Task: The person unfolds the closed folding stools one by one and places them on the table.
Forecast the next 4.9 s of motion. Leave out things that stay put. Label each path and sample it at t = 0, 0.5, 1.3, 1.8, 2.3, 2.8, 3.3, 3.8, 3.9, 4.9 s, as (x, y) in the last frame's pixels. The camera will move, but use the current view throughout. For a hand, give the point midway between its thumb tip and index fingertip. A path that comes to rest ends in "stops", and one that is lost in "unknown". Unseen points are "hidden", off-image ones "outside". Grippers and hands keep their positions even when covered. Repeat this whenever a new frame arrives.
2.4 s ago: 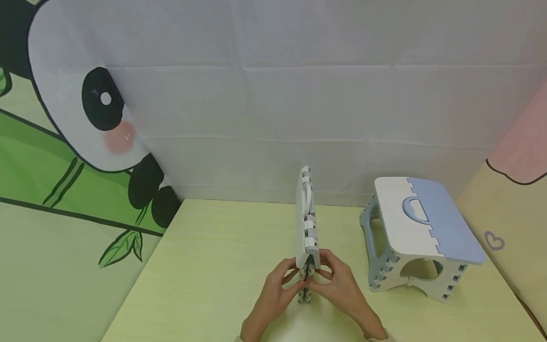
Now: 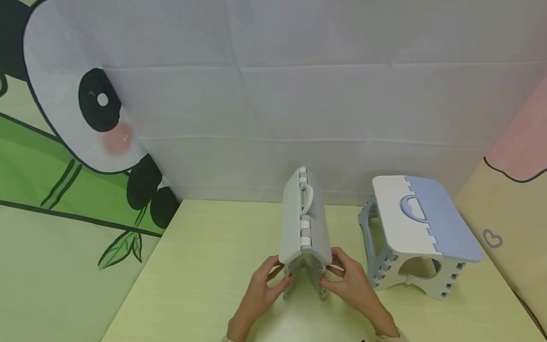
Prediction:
left hand: (284, 267) (280, 265) (276, 264) (273, 264) (272, 264) (271, 264) (271, 263) (271, 265) (270, 264) (258, 256)
right hand: (312, 265) (315, 264) (318, 263) (319, 263) (321, 263) (322, 262) (322, 262) (322, 261) (322, 261) (336, 250)

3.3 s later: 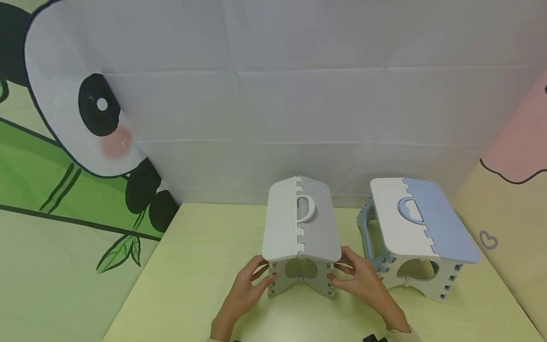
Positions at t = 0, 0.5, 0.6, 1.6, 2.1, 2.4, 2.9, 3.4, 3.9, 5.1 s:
left hand: (269, 266) (269, 267) (269, 267) (256, 259) (256, 253) (262, 251) (272, 252) (276, 252) stops
right hand: (320, 264) (320, 263) (320, 264) (334, 252) (336, 246) (337, 243) (328, 246) (317, 252) stops

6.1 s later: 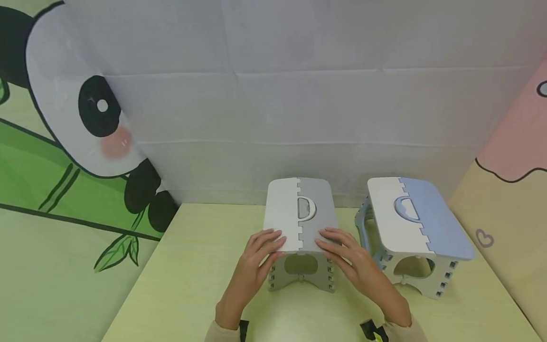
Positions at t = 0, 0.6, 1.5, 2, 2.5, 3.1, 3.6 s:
left hand: (276, 247) (277, 243) (278, 238) (278, 236) (277, 237) (273, 240) (269, 247)
right hand: (314, 248) (314, 244) (315, 239) (314, 236) (315, 237) (322, 240) (332, 249)

